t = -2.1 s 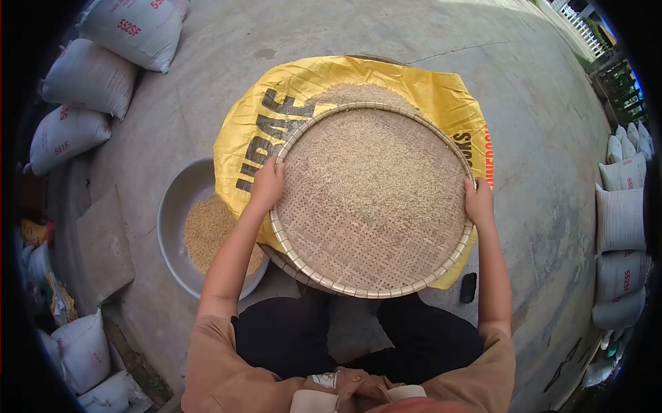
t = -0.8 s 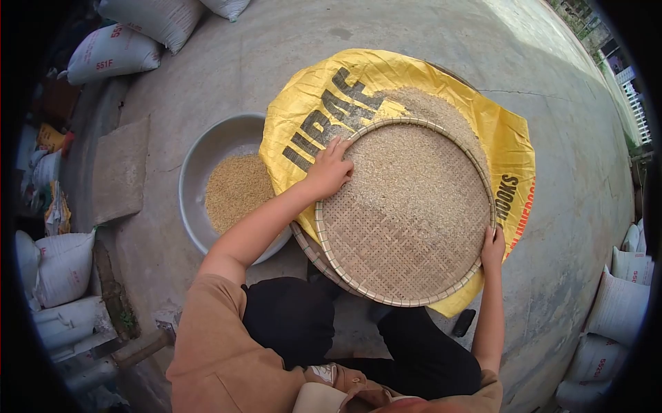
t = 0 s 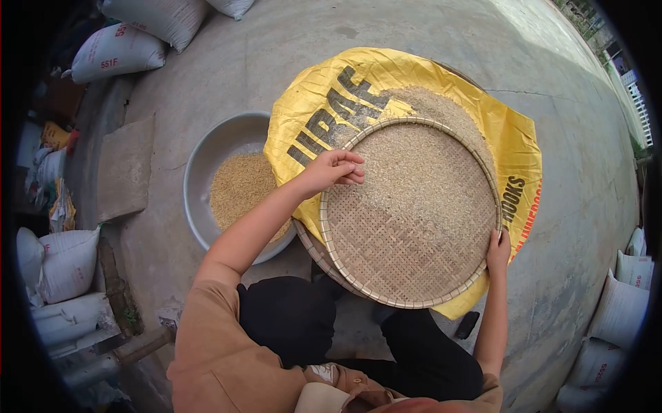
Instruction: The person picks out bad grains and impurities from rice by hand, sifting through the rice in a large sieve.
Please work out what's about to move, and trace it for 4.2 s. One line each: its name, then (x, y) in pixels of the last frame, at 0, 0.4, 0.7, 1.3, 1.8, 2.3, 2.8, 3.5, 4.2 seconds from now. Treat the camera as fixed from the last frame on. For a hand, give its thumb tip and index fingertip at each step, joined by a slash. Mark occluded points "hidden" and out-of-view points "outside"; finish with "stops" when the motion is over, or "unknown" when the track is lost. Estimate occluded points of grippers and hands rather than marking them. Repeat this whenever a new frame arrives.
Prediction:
left hand: (355, 166)/(360, 162) (341, 178)/(344, 170) (274, 165)/(266, 153) (348, 189)/(345, 183) (351, 187)/(348, 182) (355, 199)/(355, 193) (356, 203)/(355, 197) (270, 132)/(264, 120) (367, 201)/(369, 191)

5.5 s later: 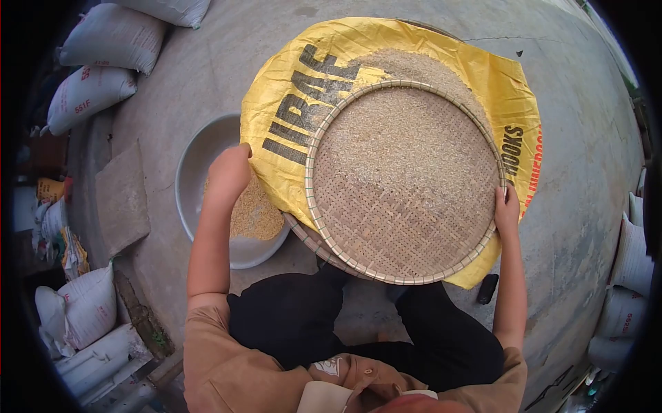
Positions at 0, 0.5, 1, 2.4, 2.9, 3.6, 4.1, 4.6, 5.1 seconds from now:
left hand: (255, 170)/(251, 157) (345, 174)/(347, 164) (344, 167)/(342, 162) (264, 167)/(262, 154) (394, 190)/(396, 182) (395, 185)/(394, 178) (398, 182)/(398, 178) (243, 245)/(238, 220) (295, 175)/(286, 145)
right hand: (498, 187)/(502, 185) (498, 187)/(502, 185) (498, 187)/(502, 184) (498, 187)/(502, 184) (498, 187)/(504, 182) (498, 188)/(502, 185) (498, 188)/(502, 185) (495, 187)/(505, 173) (430, 219)/(436, 215)

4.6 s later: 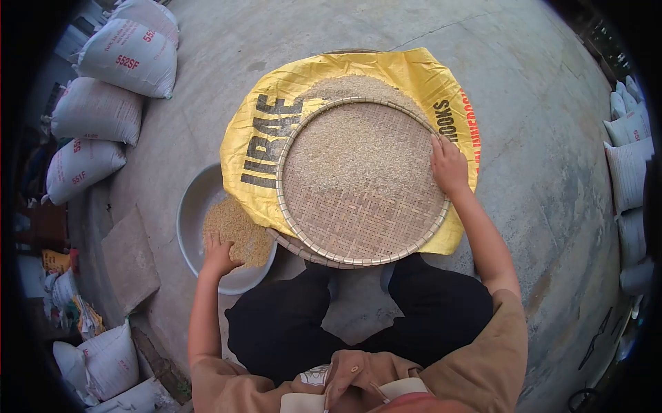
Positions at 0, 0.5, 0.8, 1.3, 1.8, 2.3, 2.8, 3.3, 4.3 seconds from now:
left hand: (239, 263)/(231, 243) (268, 194)/(256, 173) (271, 196)/(261, 177) (230, 263)/(224, 256) (234, 254)/(231, 246) (281, 180)/(263, 166) (296, 182)/(278, 168) stops
right hand: (431, 154)/(435, 138) (387, 201)/(392, 197) (388, 199)/(392, 196) (375, 193)/(379, 190) (241, 221)/(240, 213) (385, 191)/(384, 185) (379, 189)/(381, 186) (279, 160)/(273, 163) (350, 166)/(351, 164)

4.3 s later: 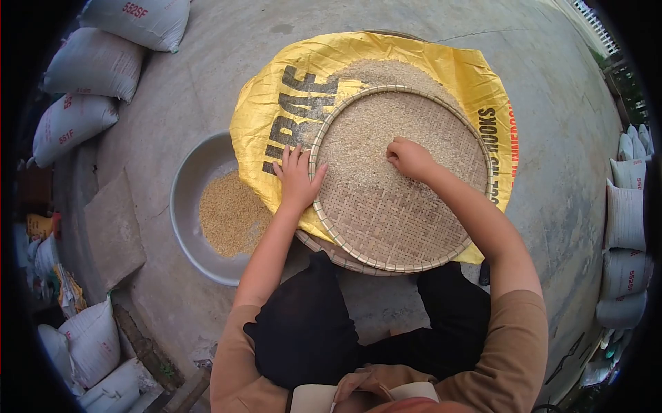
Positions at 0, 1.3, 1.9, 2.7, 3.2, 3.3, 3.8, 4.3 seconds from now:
right hand: (391, 160)/(391, 158) (353, 165)/(354, 161) (336, 151)/(329, 143) (365, 158)/(366, 156) (320, 146)/(316, 139) (336, 150)/(335, 147) (331, 169)/(335, 164) (346, 150)/(342, 147)

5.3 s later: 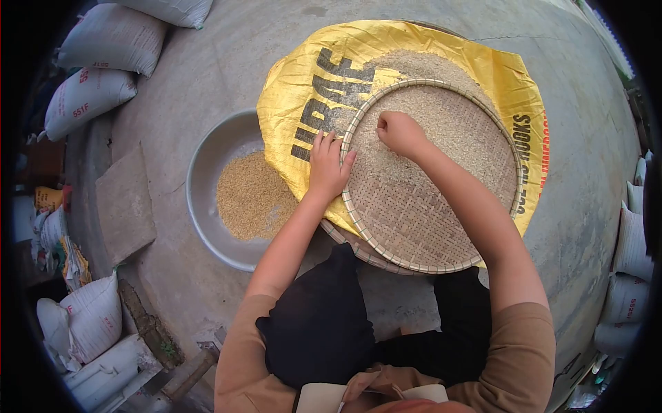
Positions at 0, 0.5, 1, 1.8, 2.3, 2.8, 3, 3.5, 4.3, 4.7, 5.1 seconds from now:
right hand: (380, 132)/(381, 131) (387, 139)/(385, 134) (383, 143)/(383, 140) (339, 126)/(333, 127) (369, 132)/(372, 128) (366, 127)/(369, 125) (365, 130)/(368, 128) (354, 118)/(357, 115) (383, 137)/(385, 132) (380, 136)/(384, 133) (390, 121)/(392, 121)

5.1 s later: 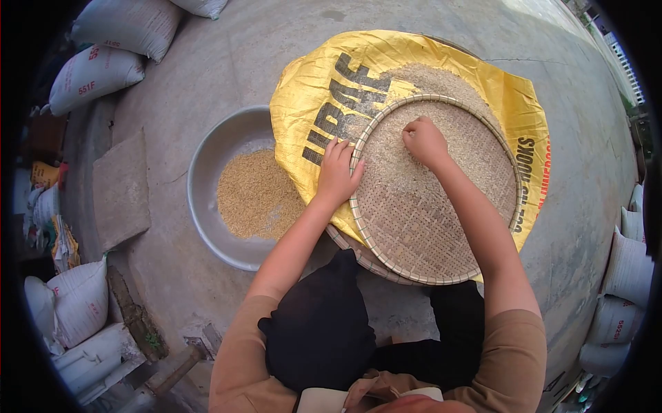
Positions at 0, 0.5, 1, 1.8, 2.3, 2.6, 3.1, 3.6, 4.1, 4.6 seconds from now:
right hand: (403, 133)/(404, 134) (398, 154)/(397, 147) (388, 166)/(388, 160) (397, 153)/(395, 150) (389, 167)/(392, 162) (388, 163)/(390, 161) (390, 161)/(390, 160) (391, 156)/(391, 154) (382, 140)/(379, 133) (409, 143)/(411, 138)

